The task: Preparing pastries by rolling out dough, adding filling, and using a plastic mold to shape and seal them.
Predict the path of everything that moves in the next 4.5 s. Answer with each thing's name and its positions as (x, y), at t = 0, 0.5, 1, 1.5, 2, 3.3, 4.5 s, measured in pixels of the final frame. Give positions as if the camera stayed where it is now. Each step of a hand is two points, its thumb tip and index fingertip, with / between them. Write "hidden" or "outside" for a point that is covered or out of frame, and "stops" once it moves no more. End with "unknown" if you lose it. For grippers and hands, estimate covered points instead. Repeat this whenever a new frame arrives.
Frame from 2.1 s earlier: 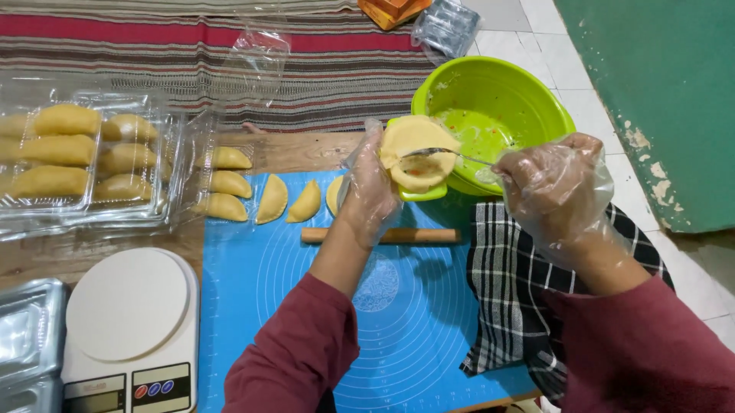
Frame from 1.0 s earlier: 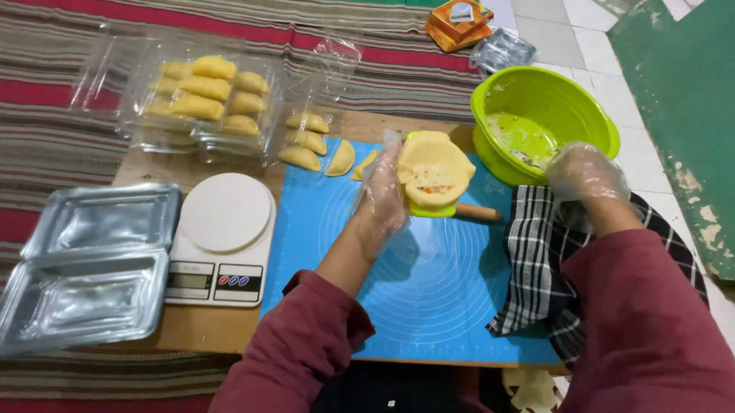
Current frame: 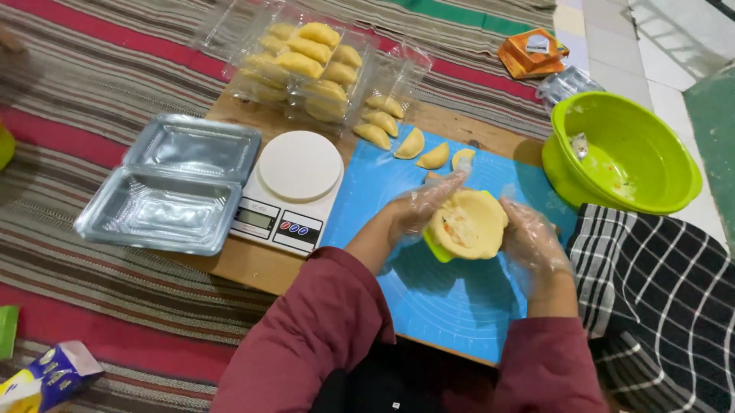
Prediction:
lime green plastic pastry mold: (450, 237) (455, 217) (476, 191) (458, 177) (462, 177) (479, 197) (507, 201)
filled dough pastry: (469, 224) (474, 211) (482, 185) (460, 180) (464, 181) (481, 204) (510, 205)
left hand: (469, 171)/(485, 191) (451, 165)/(464, 183) (444, 159)/(469, 164) (421, 148)/(459, 147) (431, 154)/(456, 151) (474, 172)/(482, 170) (521, 220)/(512, 180)
right hand: (504, 191)/(496, 207) (514, 204)/(496, 204) (520, 198)/(504, 190) (479, 217)/(473, 201) (479, 224)/(483, 215) (503, 213)/(515, 204) (525, 228)/(549, 186)

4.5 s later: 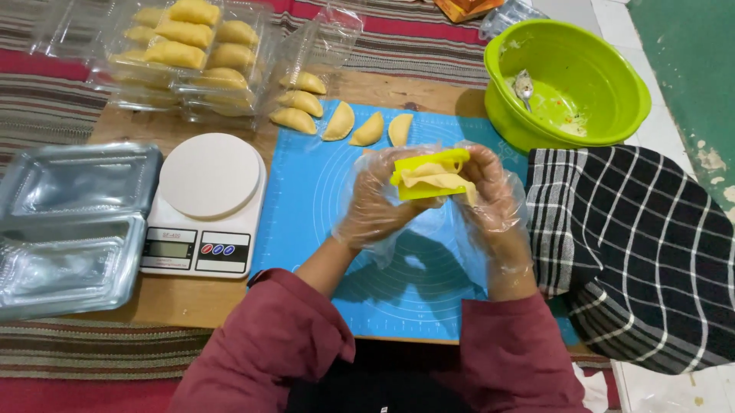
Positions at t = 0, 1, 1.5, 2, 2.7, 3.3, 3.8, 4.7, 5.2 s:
lime green plastic pastry mold: (431, 174) (466, 232) (467, 226) (470, 216) (466, 224) (460, 223) (439, 192) (431, 194) (439, 194)
filled dough pastry: (434, 178) (473, 231) (474, 225) (483, 213) (472, 225) (467, 225) hidden hidden hidden
left hand: (445, 197)/(428, 150) (458, 252)/(469, 221) (461, 243)/(465, 216) (463, 221)/(464, 207) (464, 243)/(471, 207) (460, 239)/(465, 204) (445, 200)/(446, 183) (441, 204)/(440, 187) (442, 203)/(443, 180)
right hand: (458, 200)/(477, 145) (536, 204)/(484, 205) (516, 194)/(483, 194) (544, 183)/(491, 192) (472, 198)/(482, 179) (488, 205)/(481, 178) (429, 216)/(420, 205) (440, 201)/(434, 191) (467, 184)/(471, 183)

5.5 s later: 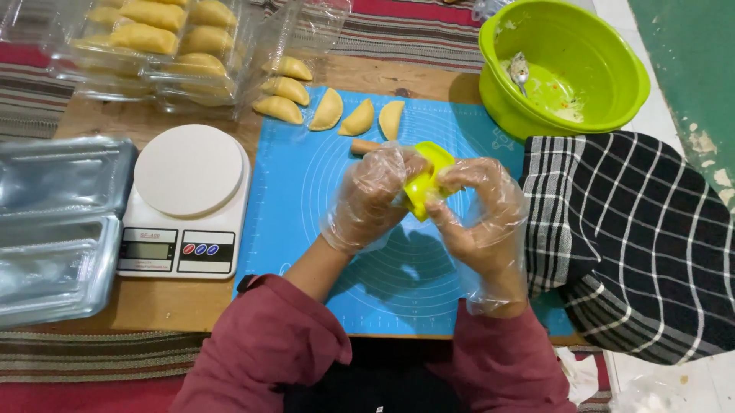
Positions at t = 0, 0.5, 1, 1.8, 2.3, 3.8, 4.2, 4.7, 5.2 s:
lime green plastic pastry mold: (426, 179) (429, 184) (436, 197) (423, 206) (407, 202) (387, 155) (372, 143) (378, 154) (384, 162)
dough trimmings: hidden hidden hidden (455, 218) (448, 226) (442, 216) (425, 216) (406, 217) hidden
left hand: (422, 172)/(426, 159) (433, 180)/(431, 171) (436, 203)/(438, 182) (433, 219)/(445, 190) (431, 214)/(438, 183) (410, 173)/(403, 149) (396, 156)/(383, 136) (403, 154)/(384, 141) (407, 153)/(385, 148)
right hand: (423, 198)/(442, 184) (433, 191)/(451, 181) (449, 199)/(460, 188) (452, 197)/(463, 176) (431, 195)/(434, 176) (432, 184)/(432, 187) (448, 173)/(442, 169) (402, 244)/(394, 216) (464, 225)/(462, 226)

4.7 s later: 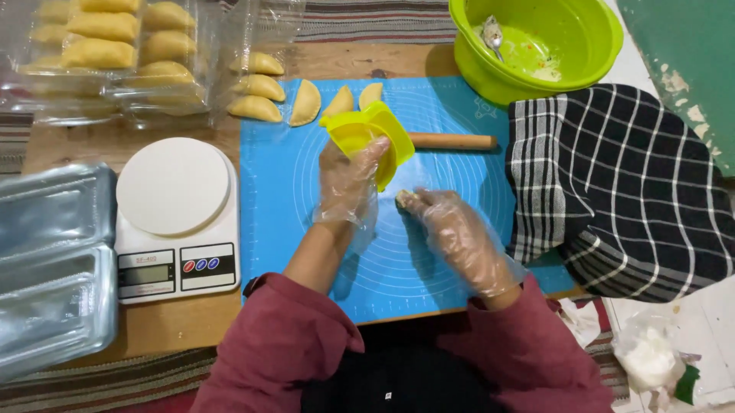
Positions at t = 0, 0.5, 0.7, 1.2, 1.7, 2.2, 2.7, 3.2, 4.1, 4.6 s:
lime green plastic pastry mold: (370, 142) (376, 149) (373, 144) (356, 135) (348, 134) (393, 150) (414, 160) (414, 167) (402, 175) (410, 163)
black checkered cloth: (618, 189) (618, 189) (628, 178) (607, 197) (629, 174) stops
dough trimmings: (405, 201) hidden hidden hidden outside hidden hidden hidden hidden hidden
left hand: (395, 139)/(373, 127) (399, 137)/(374, 134) (408, 125)/(379, 112) (374, 127)/(348, 97) (363, 127)/(346, 120) (409, 152)/(401, 146) (446, 177)/(427, 158) (443, 183)/(425, 162) (401, 122)/(394, 129) (419, 142)/(398, 107)
right hand: (405, 228)/(393, 201) (462, 200)/(460, 201) (492, 188)/(496, 206) (613, 113)/(594, 104) outside (571, 182)/(567, 141) (454, 132)/(434, 136) (470, 127)/(437, 149) (406, 159)/(417, 137) (414, 162)/(426, 132)

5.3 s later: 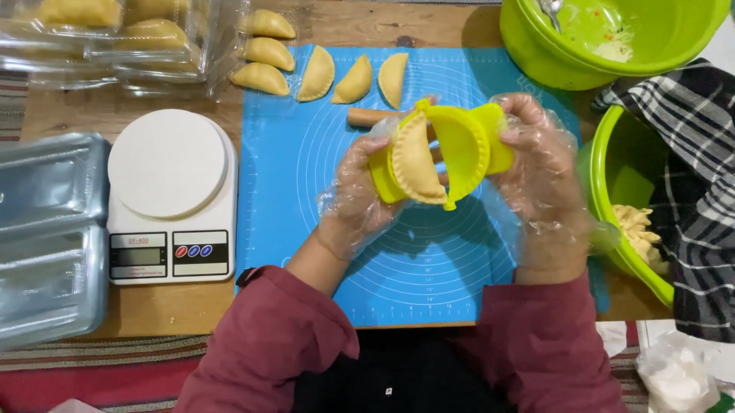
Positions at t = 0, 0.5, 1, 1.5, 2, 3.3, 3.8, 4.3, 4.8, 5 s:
lime green plastic pastry mold: (441, 154) (416, 143) (390, 155) (394, 163) (389, 171) (366, 175) stops
filled dough pastry: (415, 159) (407, 147) (400, 154) (406, 165) (413, 166) (450, 147) (426, 82) (421, 86) (427, 84) (427, 84)
left hand: (396, 134)/(433, 94) (366, 119)/(397, 88) (383, 127)/(385, 95) (391, 133)/(379, 108) (378, 133)/(388, 112) (423, 146)/(427, 150) (293, 88)/(315, 131) (279, 78)/(308, 104) (312, 87)/(326, 96) (330, 97)/(345, 109)
right hand: (508, 126)/(500, 103) (500, 110)/(507, 114) (381, 185)/(394, 111) (393, 167)/(403, 114) (406, 154)/(404, 122) (465, 116)/(448, 94) (404, 30)/(409, 33) (399, 45)/(400, 69) outside/(470, 14) (661, 25)/(693, 10)

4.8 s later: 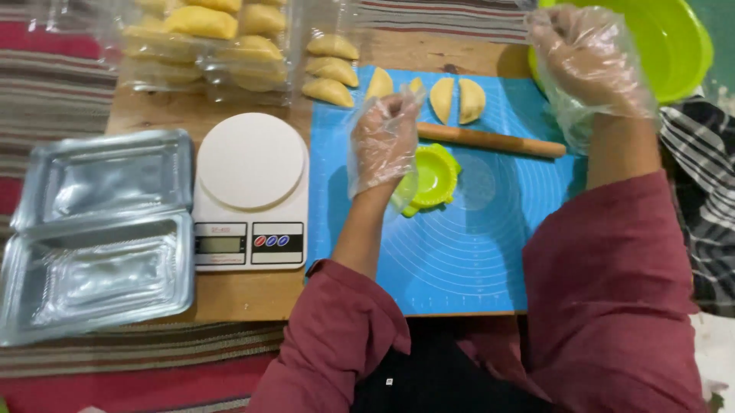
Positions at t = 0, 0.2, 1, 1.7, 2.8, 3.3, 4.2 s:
lump of dough: (659, 236) (659, 236) (659, 236) (659, 236) (702, 198) (651, 206) (669, 218)
left hand: (415, 96)/(416, 105) (425, 105)/(428, 117) (486, 138)/(475, 141) (529, 150)/(532, 144) (668, 266)/(650, 238) (674, 272)/(650, 235) (665, 267)/(652, 231)
right hand: (538, 26)/(539, 47) (704, 62)/(724, 54) outside outside (692, 223)/(706, 191) (649, 238)/(634, 232) (670, 239)/(673, 198)

